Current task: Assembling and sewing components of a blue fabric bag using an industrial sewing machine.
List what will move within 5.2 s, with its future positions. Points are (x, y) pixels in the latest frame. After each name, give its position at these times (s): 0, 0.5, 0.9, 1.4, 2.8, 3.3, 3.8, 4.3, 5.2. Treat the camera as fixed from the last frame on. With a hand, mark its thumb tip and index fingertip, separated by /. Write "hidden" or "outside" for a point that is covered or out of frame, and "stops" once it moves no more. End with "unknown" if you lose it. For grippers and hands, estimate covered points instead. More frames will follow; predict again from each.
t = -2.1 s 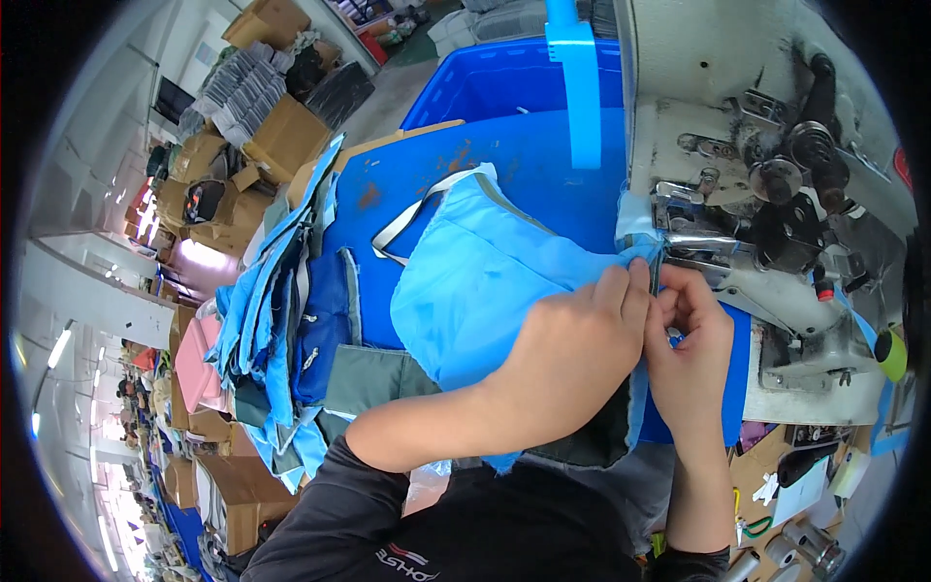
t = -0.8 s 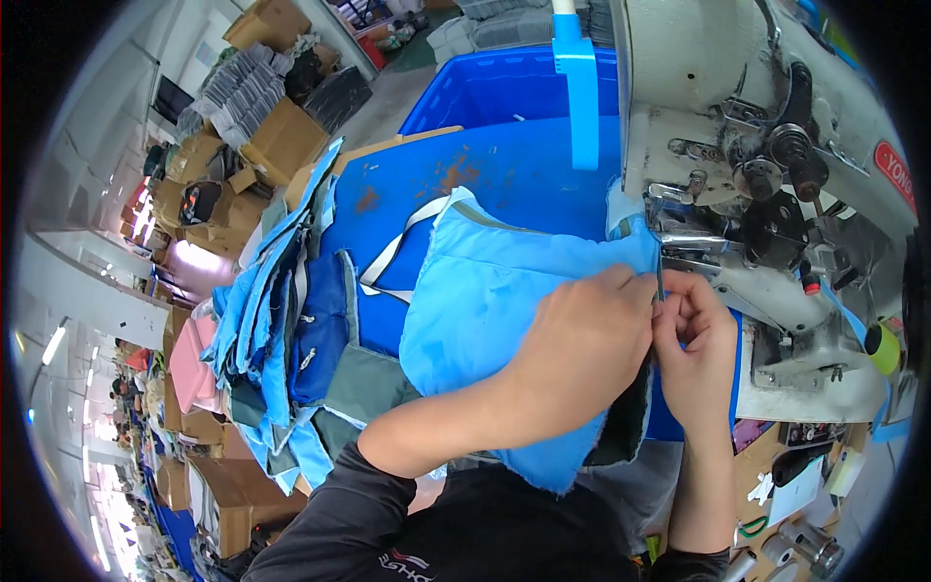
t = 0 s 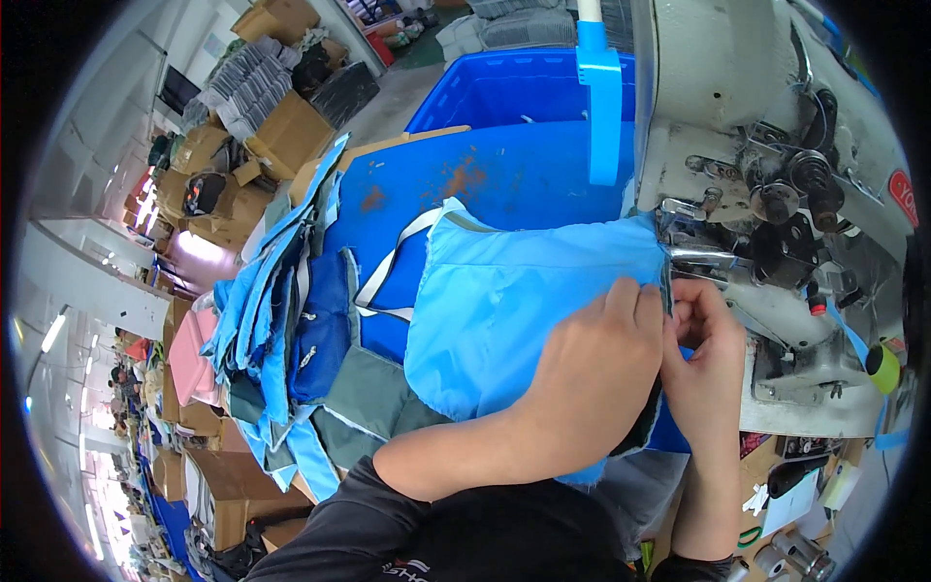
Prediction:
light blue fabric bag with grey panel and strap: (535, 320) (533, 330) (538, 305) (543, 302) (545, 281) (549, 285) (539, 305) (531, 307) (535, 293)
left hand: (634, 344)/(647, 295) (662, 312)/(654, 312) (668, 356)/(679, 307) (614, 372)/(637, 333) (645, 327)/(663, 290) (606, 422)/(632, 372) (625, 301)/(655, 268) (641, 260)/(633, 249) (630, 306)/(652, 275)
right hand: (657, 320)/(666, 294) (662, 301)/(655, 276) (672, 299)/(662, 284) (644, 354)/(678, 293) (656, 320)/(657, 281) (649, 320)/(655, 322) (648, 318)/(646, 321) (644, 324)/(643, 327) (645, 306)/(645, 306)

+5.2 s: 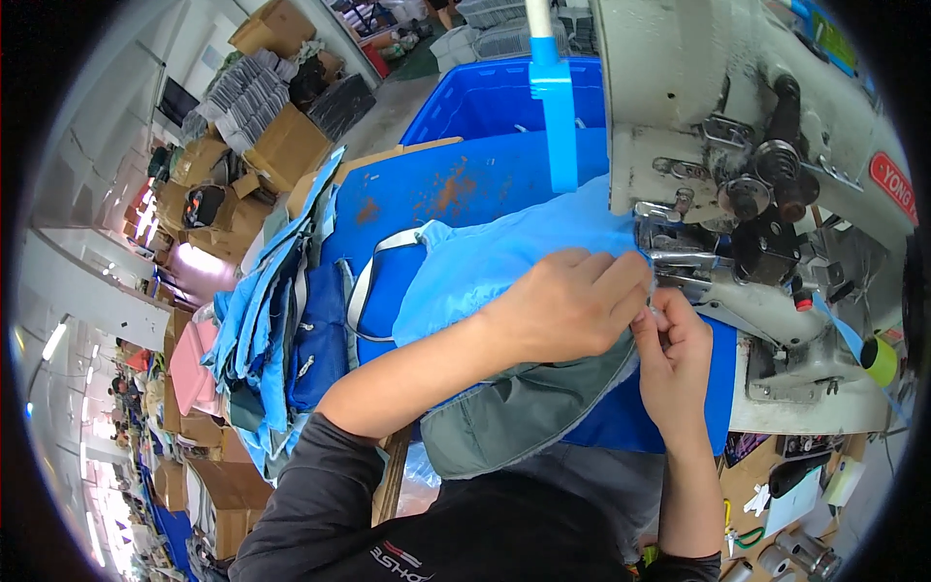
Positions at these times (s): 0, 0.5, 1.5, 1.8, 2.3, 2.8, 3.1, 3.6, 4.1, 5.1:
light blue fabric bag with grey panel and strap: (521, 298) (519, 303) (531, 319) (520, 328) (527, 335) (539, 342) (535, 336) (547, 341) (546, 351) (553, 337)
left hand: (615, 308)/(635, 276) (589, 302)/(619, 270) (590, 325)/(627, 264) (623, 332)/(644, 268) (622, 338)/(631, 294) (657, 309)/(656, 289) (655, 344)/(651, 313) (606, 391)/(619, 335) (611, 400)/(626, 355) (653, 394)/(674, 355)
right hand: (631, 308)/(630, 308) (640, 306)/(643, 299) (636, 317)/(640, 308) (633, 301)/(634, 295) (641, 326)/(644, 324) (651, 292)/(658, 278) (662, 323)/(665, 317) (649, 365)/(654, 354) (628, 375)/(639, 364) (649, 366)/(647, 371)

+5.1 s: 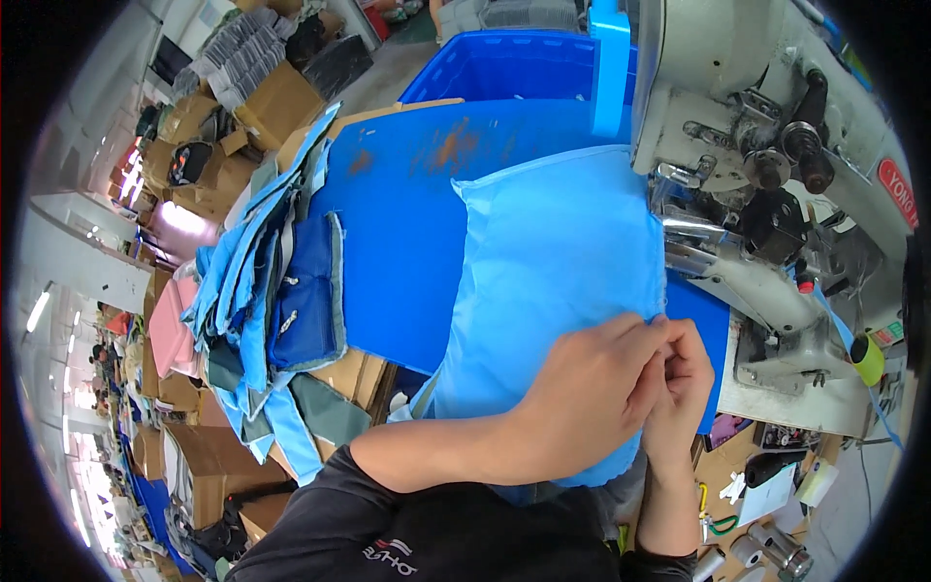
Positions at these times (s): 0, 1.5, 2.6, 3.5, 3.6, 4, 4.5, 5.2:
light blue fabric bag with grey panel and strap: (553, 298) (565, 259) (560, 217) (556, 220) (553, 210) (547, 211) (560, 221) (545, 216)
left hand: (652, 363)/(675, 325) (623, 371)/(642, 342) (623, 293)/(642, 266) (639, 292)/(653, 259) (640, 283)/(651, 250) (610, 282)/(632, 245) (625, 232)/(626, 233) (629, 264)/(651, 238)
right hand: (647, 336)/(644, 342) (640, 349)/(645, 341) (646, 285)/(646, 298) (646, 269)/(642, 265) (647, 263)/(644, 259) (645, 275)/(647, 268) (644, 276)/(643, 259) (647, 273)/(650, 248)

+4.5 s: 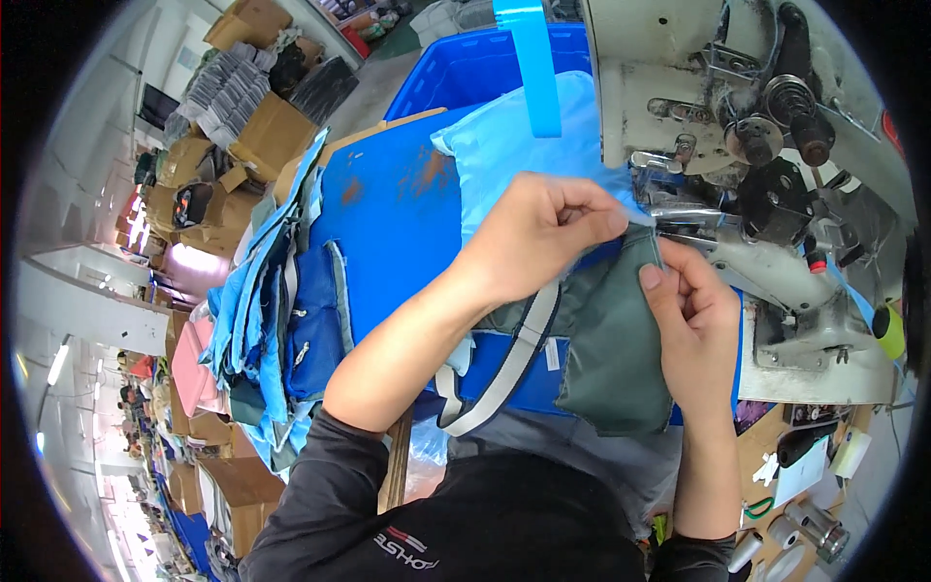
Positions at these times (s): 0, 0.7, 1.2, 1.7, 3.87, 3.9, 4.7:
light blue fabric bag with grey panel and strap: (545, 226) (532, 221) (538, 210) (524, 217) (516, 287) (514, 287) (510, 261)
left hand: (616, 227)/(618, 227) (625, 260)/(644, 230) (582, 252)/(601, 221) (585, 264)/(632, 223) (637, 320)/(645, 278) (639, 319)/(649, 279) (648, 283)/(649, 260)
right hand: (642, 271)/(639, 252) (646, 267)/(647, 239) (639, 255)/(648, 267) (638, 258)/(646, 265) (641, 313)/(646, 285) (638, 312)/(645, 284) (649, 284)/(654, 271)

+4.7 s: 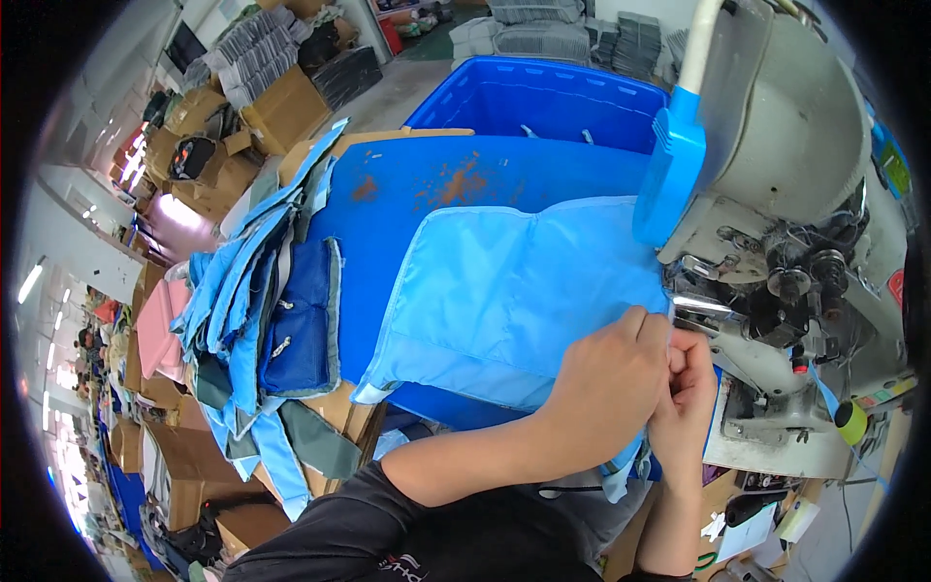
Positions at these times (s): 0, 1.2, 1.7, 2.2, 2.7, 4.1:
light blue fabric bag with grey panel and strap: (527, 306) (542, 302) (534, 301) (534, 308) (536, 310) (534, 269)
left hand: (652, 351)/(657, 332) (619, 462)/(642, 417) (604, 431)/(618, 405) (607, 458)/(619, 420) (621, 468)/(638, 433) (629, 386)/(660, 349)
right hand: (650, 351)/(656, 339) (653, 404)/(664, 394) (651, 406)/(663, 390) (647, 400)/(655, 380) (631, 400)/(644, 375) (646, 367)/(649, 354)

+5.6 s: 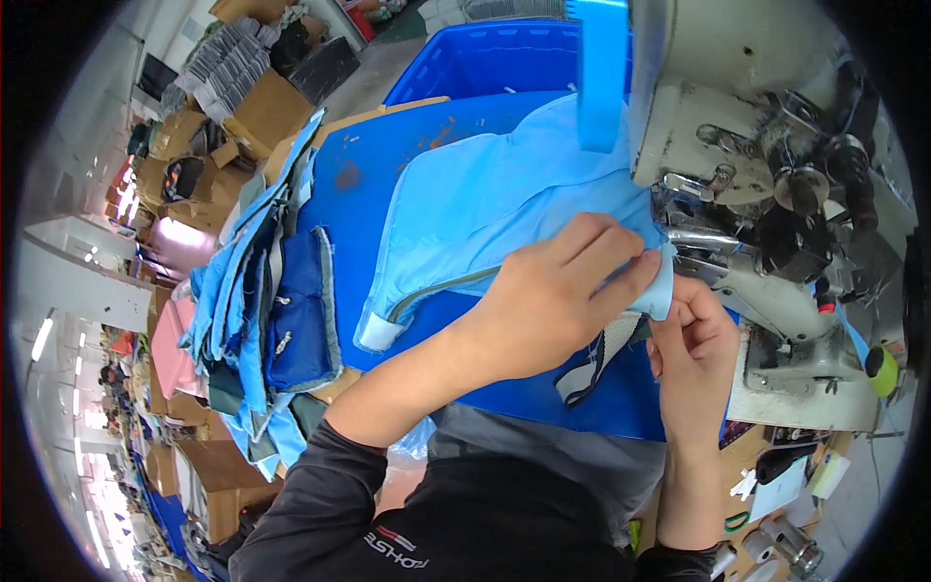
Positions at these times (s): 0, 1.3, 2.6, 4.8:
light blue fabric bag with grey panel and strap: (509, 211) (507, 198) (505, 200) (506, 191)
left hand: (597, 296)/(652, 260) (616, 286)/(626, 270) (634, 324)/(659, 286) (640, 272)/(655, 232)
right hand: (653, 299)/(644, 280) (652, 284)/(654, 288) (687, 267)/(673, 296) unknown

